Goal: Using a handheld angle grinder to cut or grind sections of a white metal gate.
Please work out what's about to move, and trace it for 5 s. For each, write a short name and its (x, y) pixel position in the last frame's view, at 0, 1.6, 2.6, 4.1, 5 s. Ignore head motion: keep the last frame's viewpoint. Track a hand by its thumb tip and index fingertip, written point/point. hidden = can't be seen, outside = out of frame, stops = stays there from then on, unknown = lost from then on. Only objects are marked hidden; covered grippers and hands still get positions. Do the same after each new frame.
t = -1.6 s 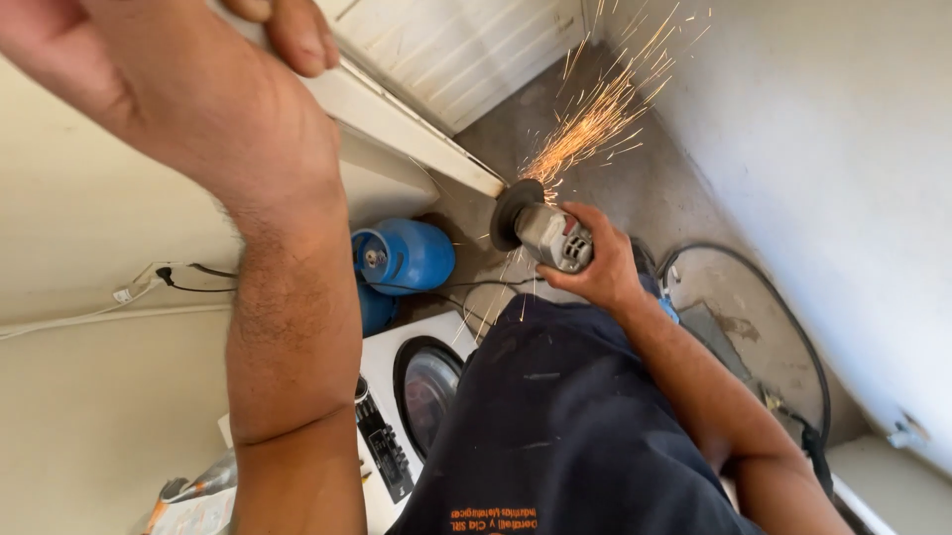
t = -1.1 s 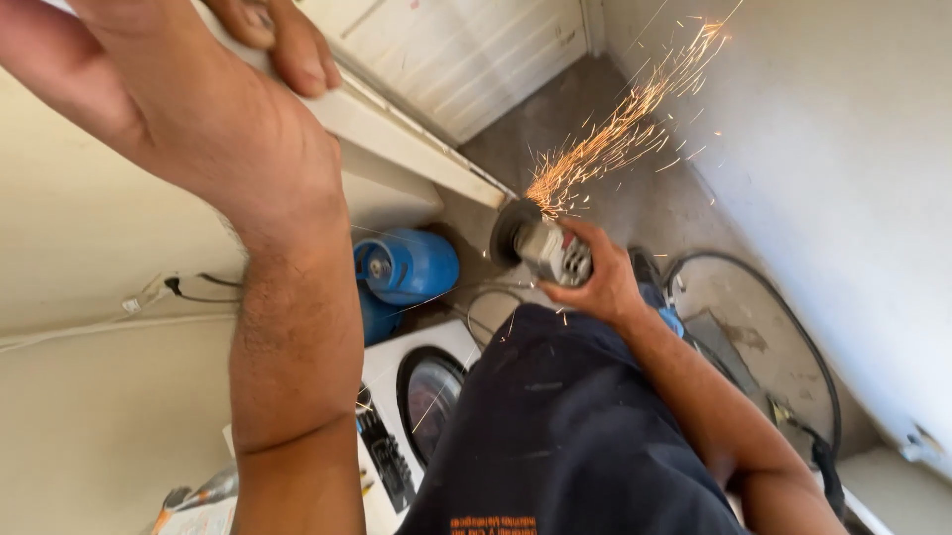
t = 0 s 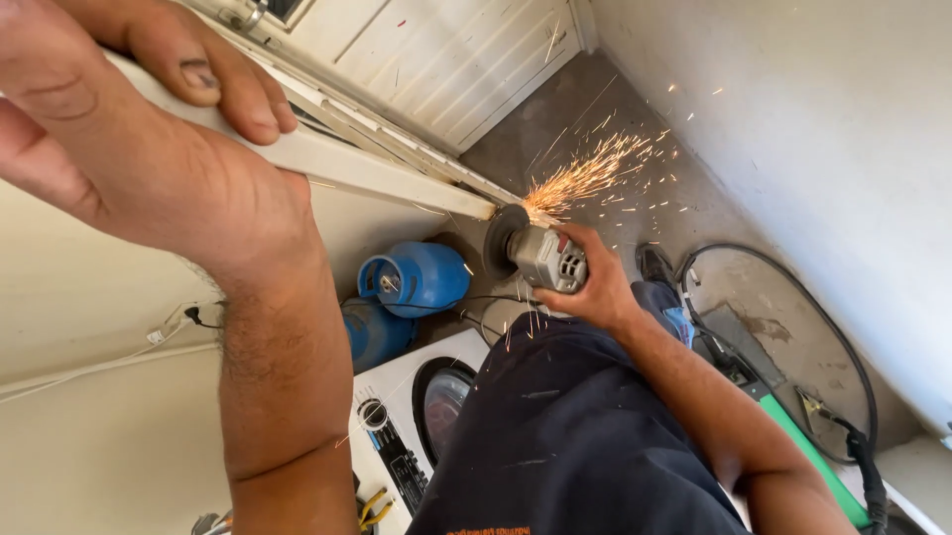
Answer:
grey angle grinder: (540, 254) (595, 243) (609, 91) (635, 134) (634, 159)
white barred metal gate: (379, 166) hidden (459, 47) (440, 48) (458, 63)
right hand: (538, 295)/(559, 230) (576, 285)/(622, 218) (584, 130)/(646, 69) (610, 162)/(660, 126) (623, 183)/(653, 152)

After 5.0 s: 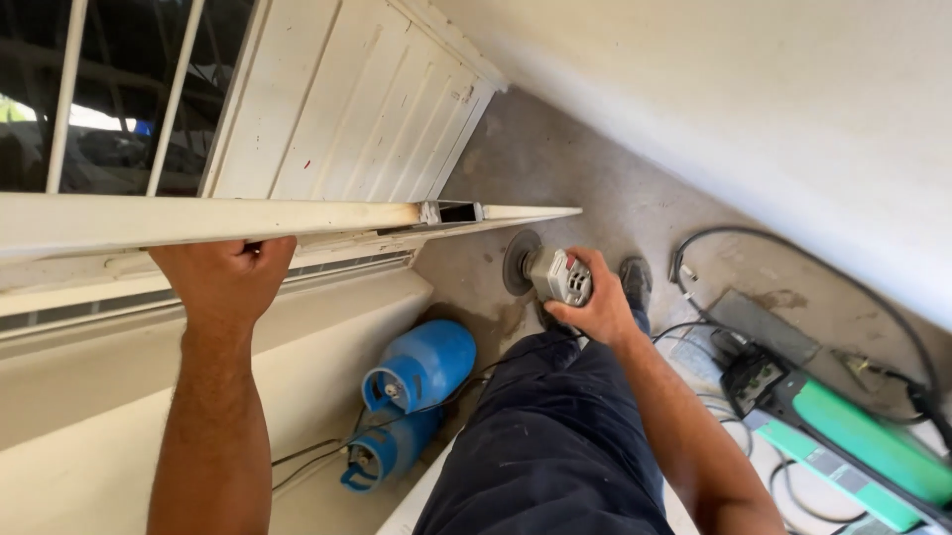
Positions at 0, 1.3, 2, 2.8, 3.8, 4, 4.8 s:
grey angle grinder: (552, 273) (623, 281) (597, 232) (557, 265) (544, 284) stops
white barred metal gate: (350, 226) (346, 200) (395, 239) (406, 266) (397, 264) stops
right hand: (549, 305)/(569, 256) (613, 309)/(646, 251) (590, 267)/(605, 204) (570, 289)/(561, 245) (557, 299)/(543, 264) stops

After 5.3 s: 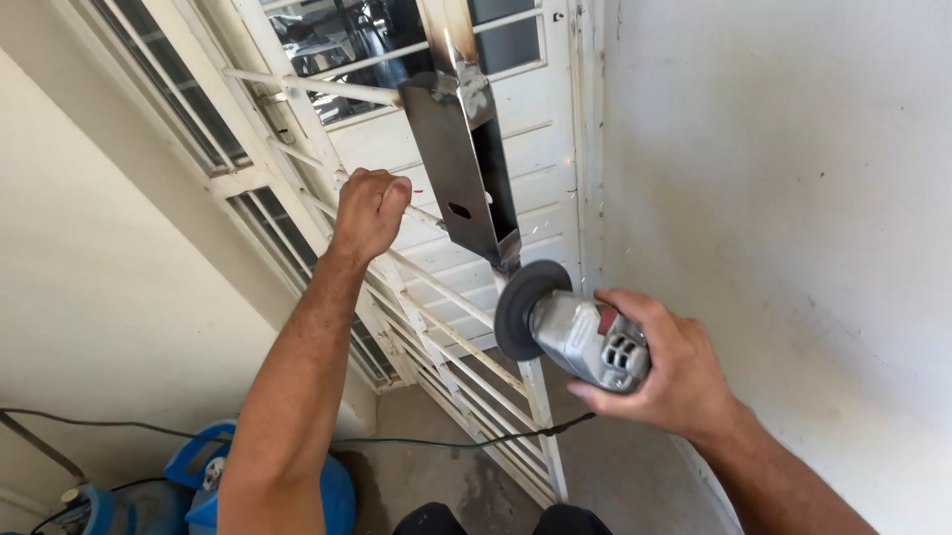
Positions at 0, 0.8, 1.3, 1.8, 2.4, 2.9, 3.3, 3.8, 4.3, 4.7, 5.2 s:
grey angle grinder: (579, 333) (566, 335) (575, 321) (581, 310) (576, 322) (580, 321) (575, 325) (583, 326) (580, 318) (569, 334) (556, 333)
right hand: (575, 393)/(606, 294) (569, 386)/(588, 290) (574, 384)/(600, 286) (577, 379)/(609, 279) (573, 386)/(610, 289) (580, 388)/(612, 282) (577, 394)/(604, 287) (582, 390)/(612, 283) (575, 379)/(610, 277) (570, 390)/(601, 296) (558, 371)/(592, 299)

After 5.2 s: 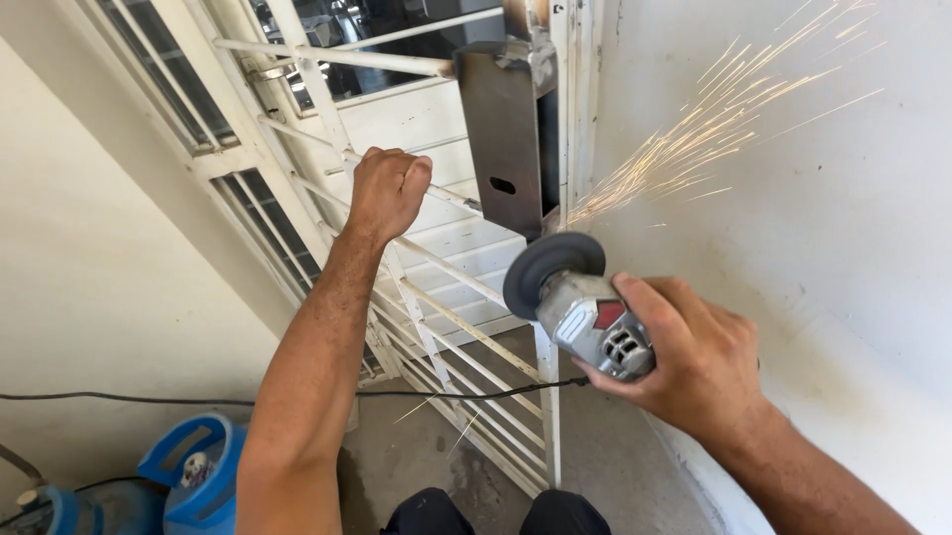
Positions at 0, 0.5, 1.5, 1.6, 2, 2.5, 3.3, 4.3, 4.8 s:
grey angle grinder: (585, 314) (608, 318) (610, 290) (610, 291) (607, 296) (615, 284) (610, 315) (616, 303) (615, 346)
right hand: (583, 351)/(626, 278) (596, 377)/(643, 287) (595, 357)/(639, 259) (596, 356)/(640, 258) (599, 361)/(637, 257) (601, 356)/(645, 253) (598, 380)/(634, 289) (606, 368)/(637, 279) (601, 395)/(650, 315)

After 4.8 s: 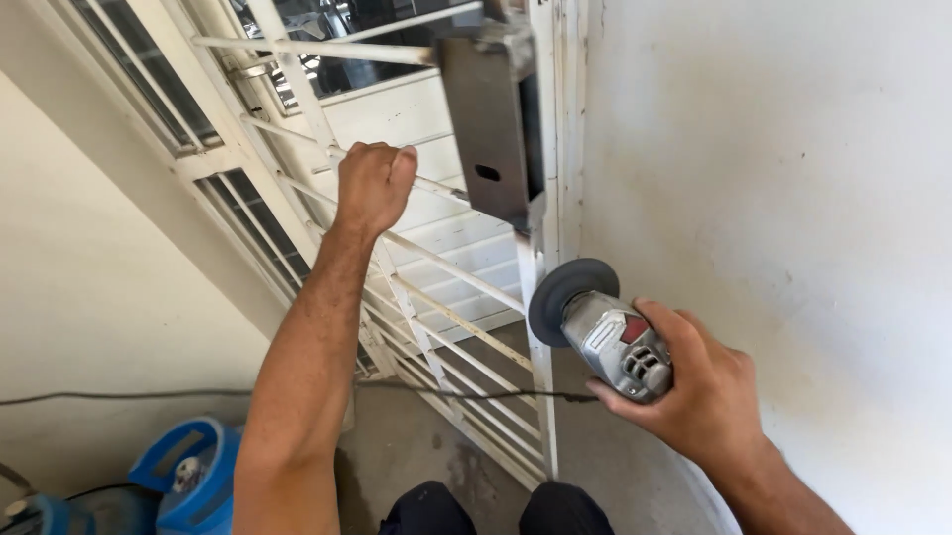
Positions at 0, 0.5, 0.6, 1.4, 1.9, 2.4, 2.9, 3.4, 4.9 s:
grey angle grinder: (607, 336) (573, 303) (574, 325) (645, 244) (542, 205) (792, 229) (575, 280) (21, 429) outside
white barred metal gate: (412, 227) (435, 216) (441, 211) (400, 49) (402, 87) (379, 88) outside hidden hidden
left hand: (404, 147)/(382, 183) (416, 147)/(398, 187) (421, 145)/(403, 186) outside (403, 15)/(427, 26) (362, 30)/(376, 45) unknown
right hand: (594, 386)/(641, 304) (557, 359)/(612, 284) (565, 377)/(610, 299) (581, 293)/(703, 246) (421, 231)/(642, 223) (738, 260)/(812, 248) (572, 384)/(624, 260) outside/(168, 314) outside

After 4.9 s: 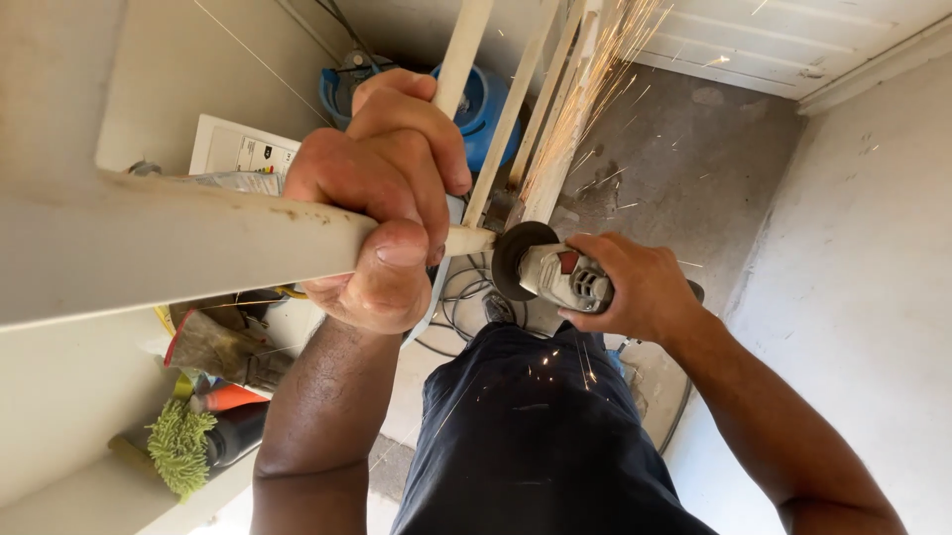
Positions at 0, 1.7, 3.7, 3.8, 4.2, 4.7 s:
grey angle grinder: (553, 272) (590, 321) (570, 263) (578, 264) (566, 260) (554, 253)
white barred metal gate: (491, 163) (514, 168) hidden (536, 182) (535, 133) (537, 111)
left hand: (413, 239)/(405, 264) (410, 251)/(389, 250) unknown
right hand: (567, 317)/(572, 238) (579, 347)/(613, 311) (564, 285)/(588, 246) (569, 285)/(595, 248) (563, 282)/(583, 245) (551, 275)/(568, 237)

